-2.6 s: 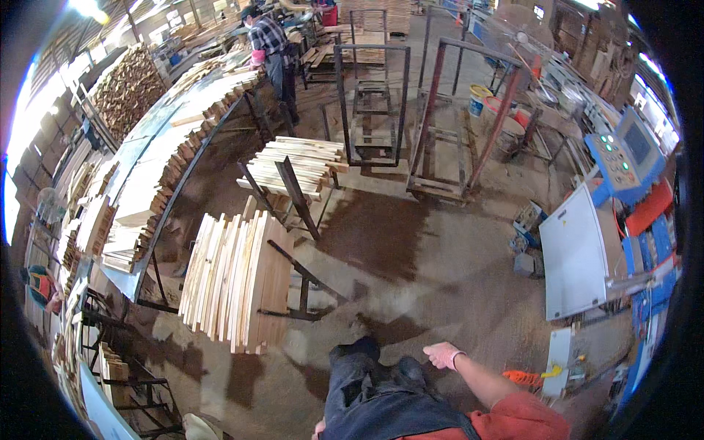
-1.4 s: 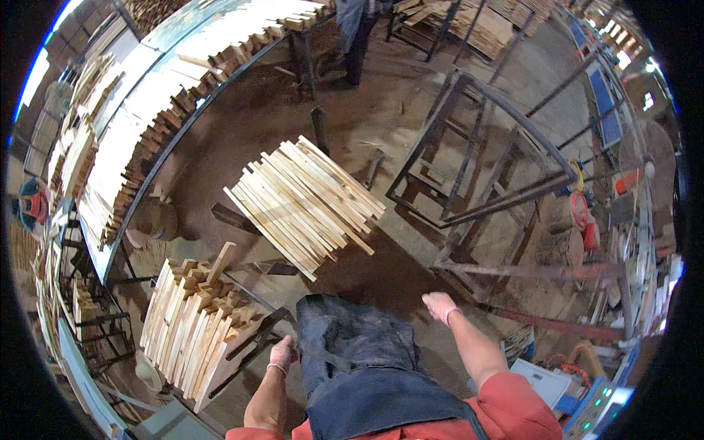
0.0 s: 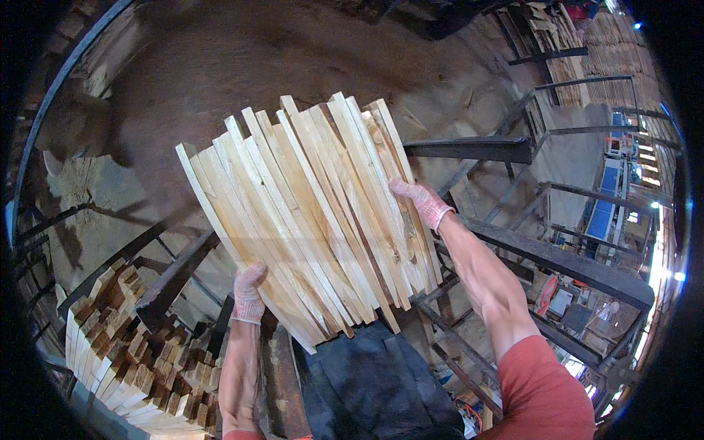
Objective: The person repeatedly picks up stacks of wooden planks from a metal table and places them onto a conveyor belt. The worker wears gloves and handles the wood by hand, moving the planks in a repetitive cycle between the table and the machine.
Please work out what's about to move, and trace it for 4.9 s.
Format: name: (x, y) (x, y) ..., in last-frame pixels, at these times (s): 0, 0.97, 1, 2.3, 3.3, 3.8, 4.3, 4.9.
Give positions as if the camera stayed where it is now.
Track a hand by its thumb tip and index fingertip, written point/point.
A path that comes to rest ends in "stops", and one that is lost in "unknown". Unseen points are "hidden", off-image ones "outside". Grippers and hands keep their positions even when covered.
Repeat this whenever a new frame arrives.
bundle of pale wooden planks: (313, 220) (338, 152) (339, 146) hidden hidden hidden hidden hidden
left hand: (259, 266)/(260, 260) (221, 281)/(221, 243) (215, 281)/(213, 243) unknown
right hand: (391, 181)/(386, 188) (496, 215)/(490, 200) (507, 219)/(501, 202) unknown

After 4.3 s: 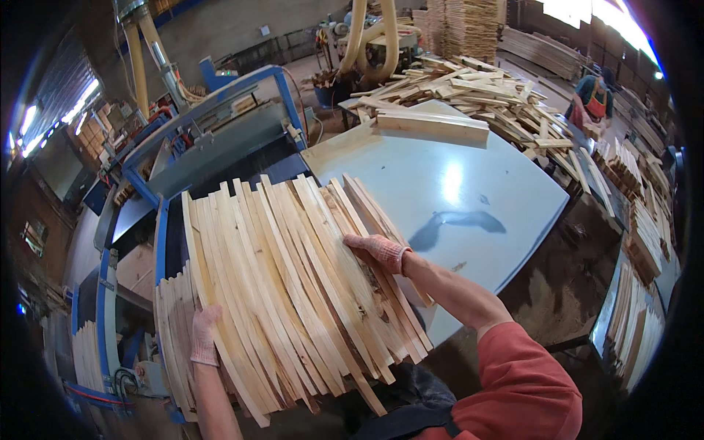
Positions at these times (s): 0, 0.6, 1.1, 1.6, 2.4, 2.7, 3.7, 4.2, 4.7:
bundle of pale wooden planks: (303, 291) (328, 275) (313, 282) (311, 282) (272, 202) stops
small bunch of wooden planks: (383, 222) (383, 222) (383, 222) (383, 222) (400, 227) (388, 230) (428, 281) (424, 290) (439, 269)
left hand: (212, 308)/(219, 301) (258, 283)/(259, 272) (254, 284)/(247, 295) (268, 308)/(269, 308) (159, 380)/(133, 378) (153, 380)/(138, 374) (434, 315)/(403, 296) (430, 316)/(406, 298) (472, 306)/(448, 289)
right hand: (346, 238)/(346, 253) (359, 225)/(367, 234) (336, 235)/(343, 246) (342, 241)/(345, 246) (389, 231)/(387, 203) (383, 224)/(388, 213) (441, 292)/(448, 271) (430, 288)/(434, 288) (443, 291)/(466, 271)

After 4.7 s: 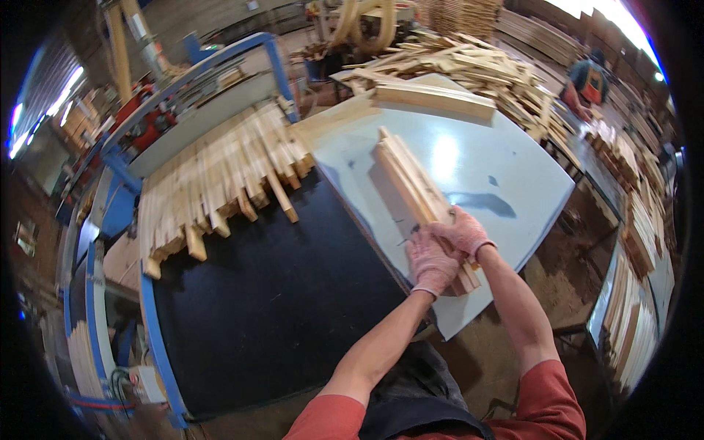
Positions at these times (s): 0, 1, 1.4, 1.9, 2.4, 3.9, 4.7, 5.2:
small bunch of wooden planks: (425, 207) (440, 168) stops
bundle of knotty wooden planks: (641, 222) (641, 222) (641, 222) (641, 222) (641, 222) (641, 222) (633, 209) (633, 210)
left hand: (460, 247)/(435, 229) (549, 312)/(546, 307) (580, 294)/(572, 289) (593, 249)/(583, 248) (594, 212)/(583, 213) (623, 167)/(620, 169) (634, 186)/(629, 184) (633, 187)/(630, 190)
right hand: (429, 227)/(453, 212) (527, 365)/(519, 372) (525, 373)/(526, 376) (565, 336)/(567, 339) (587, 268)/(587, 271) (633, 227)/(632, 239) (638, 233)/(632, 239) (638, 231)/(633, 233)

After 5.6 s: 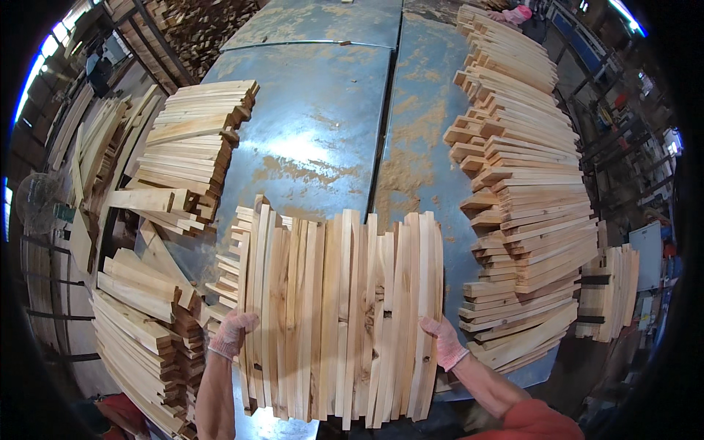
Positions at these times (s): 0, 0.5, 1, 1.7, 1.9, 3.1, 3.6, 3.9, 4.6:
bundle of knotty wooden planks: (339, 313) (342, 336) outside hidden hidden hidden hidden hidden hidden
left hand: (254, 317)/(253, 317) (258, 364)/(258, 340) outside unknown
right hand: (423, 320)/(418, 310) (443, 323)/(429, 321) (394, 364)/(367, 349) unknown

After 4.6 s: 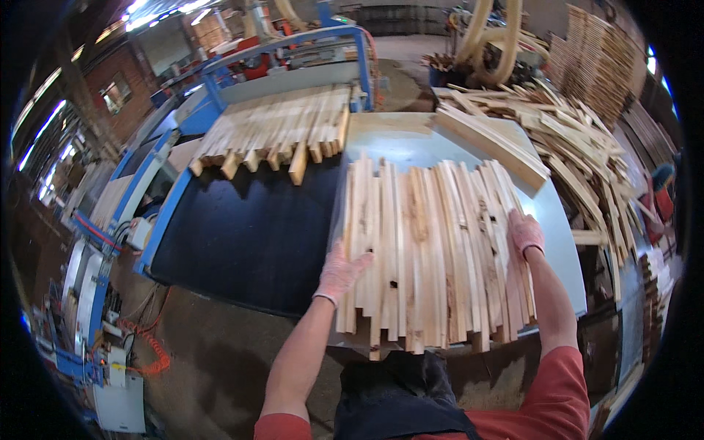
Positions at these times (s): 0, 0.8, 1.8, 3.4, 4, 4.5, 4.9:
small bunch of wooden planks: (354, 236) (358, 227) (358, 232) (357, 230) (352, 230) (318, 210) (267, 201)
bundle of knotty wooden planks: (438, 253) (439, 244) (436, 246) (441, 244) (438, 249) (400, 238) (358, 229)
left hand: (371, 257)/(350, 238) (373, 253)/(350, 234) (366, 249)/(344, 234) (365, 249)/(336, 234) (367, 244)/(336, 219) (332, 230)/(305, 206) (282, 216)/(251, 200)
right hand: (516, 210)/(525, 223) (516, 207)/(527, 219) (515, 209)/(525, 220) (525, 200)/(521, 210) (521, 213)/(524, 235) (484, 215)/(486, 228) (437, 217)/(441, 219)

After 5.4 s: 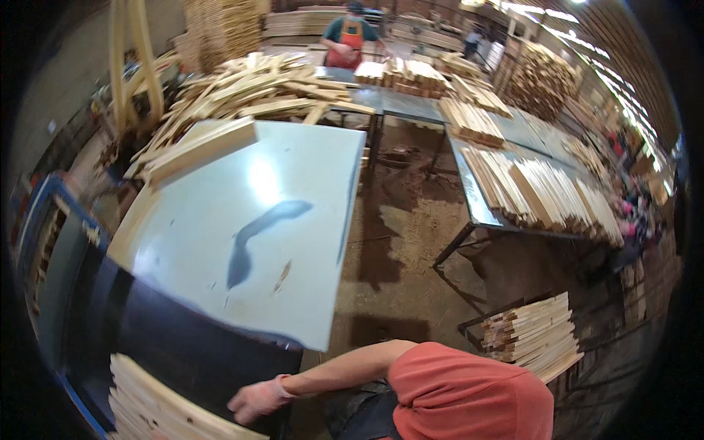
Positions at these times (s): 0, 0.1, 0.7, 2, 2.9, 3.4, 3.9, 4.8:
bundle of tan wooden planks: (473, 121) (473, 121) (473, 121) (476, 114) (472, 121) (471, 119) (454, 100) (356, 128)
left hand: outside (256, 378)/(247, 363) (410, 226)/(407, 228) (443, 122)/(435, 121) (458, 111)/(454, 116) (462, 106)/(457, 111) (448, 87)/(442, 90) (393, 135)/(378, 146)
right hand: (244, 420)/(251, 415) (342, 357)/(338, 356) (453, 233)/(450, 237) (487, 120)/(492, 124) (497, 119)/(499, 129) (497, 120)/(501, 131) (483, 104)/(486, 115) (361, 77)/(367, 87)

